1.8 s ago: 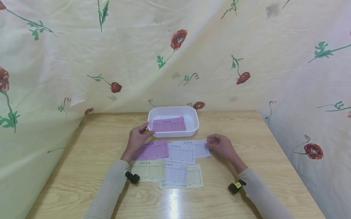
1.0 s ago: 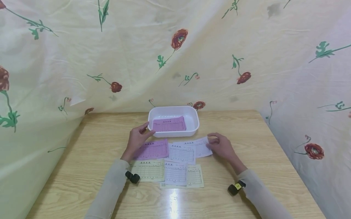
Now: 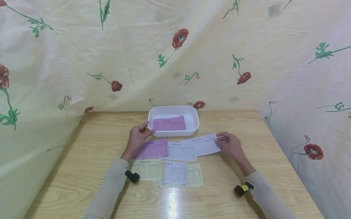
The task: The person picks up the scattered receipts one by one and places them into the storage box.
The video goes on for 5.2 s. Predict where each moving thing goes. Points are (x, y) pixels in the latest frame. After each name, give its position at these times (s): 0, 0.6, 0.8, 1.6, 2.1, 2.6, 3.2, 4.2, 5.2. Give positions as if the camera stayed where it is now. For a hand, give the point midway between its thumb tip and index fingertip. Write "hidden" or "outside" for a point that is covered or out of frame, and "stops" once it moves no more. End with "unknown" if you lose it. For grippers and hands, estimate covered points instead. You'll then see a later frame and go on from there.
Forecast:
white paper receipt: (201, 145) (209, 144) (212, 143) (220, 138) (220, 130) (214, 123) (200, 115) (176, 111) (167, 121)
right hand: (222, 138) (231, 137) (234, 137) (244, 133) (245, 126) (239, 118) (224, 111) (199, 107) (186, 114)

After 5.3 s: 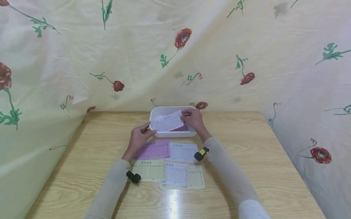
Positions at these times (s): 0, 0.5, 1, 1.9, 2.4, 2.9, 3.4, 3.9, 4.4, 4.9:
right hand: (187, 115) (189, 114) (196, 115) (203, 150) (199, 162) (196, 167) (193, 168) (190, 169) (190, 170) (192, 167)

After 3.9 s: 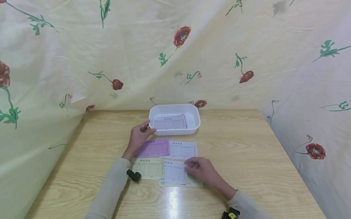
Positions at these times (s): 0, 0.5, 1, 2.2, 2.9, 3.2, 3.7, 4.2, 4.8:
white paper receipt: (175, 172) (175, 171) (177, 169) (181, 167) (188, 160) (190, 155) (192, 142) (191, 134) (191, 126)
right hand: (190, 167) (189, 168) (192, 165) (198, 160) (211, 154) (215, 150) (217, 138) (216, 130) (216, 123)

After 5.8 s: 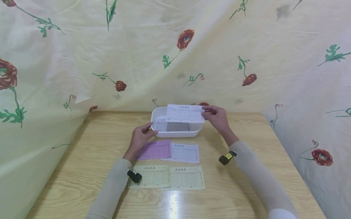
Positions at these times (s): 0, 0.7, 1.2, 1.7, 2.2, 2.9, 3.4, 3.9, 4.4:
white paper receipt: (185, 114) (176, 115) (173, 118) (169, 122) (171, 125) stops
right hand: (208, 111) (197, 112) (193, 114) (189, 116) (193, 113) (202, 123) (204, 137) (205, 144) (204, 147)

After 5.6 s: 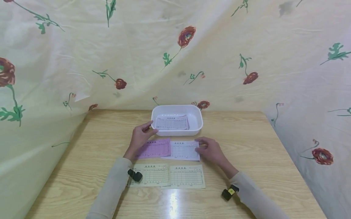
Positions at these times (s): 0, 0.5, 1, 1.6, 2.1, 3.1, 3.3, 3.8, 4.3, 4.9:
white paper receipt: (184, 150) (186, 150) (189, 149) (196, 148) (199, 145) (197, 131) (195, 127) (190, 117) (183, 113) (174, 118)
right hand: (201, 145) (205, 144) (210, 143) (218, 143) (222, 140) (221, 127) (220, 123) (214, 113) (204, 108) (193, 112)

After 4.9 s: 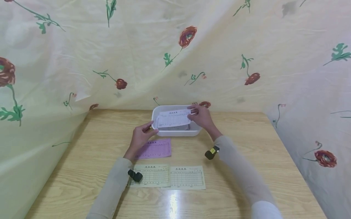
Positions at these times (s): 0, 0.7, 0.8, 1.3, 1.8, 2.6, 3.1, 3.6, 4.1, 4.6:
right hand: (194, 113) (189, 114) (190, 113) (198, 109) (207, 118) (208, 148) (210, 160) (210, 164) (206, 162) (203, 162)

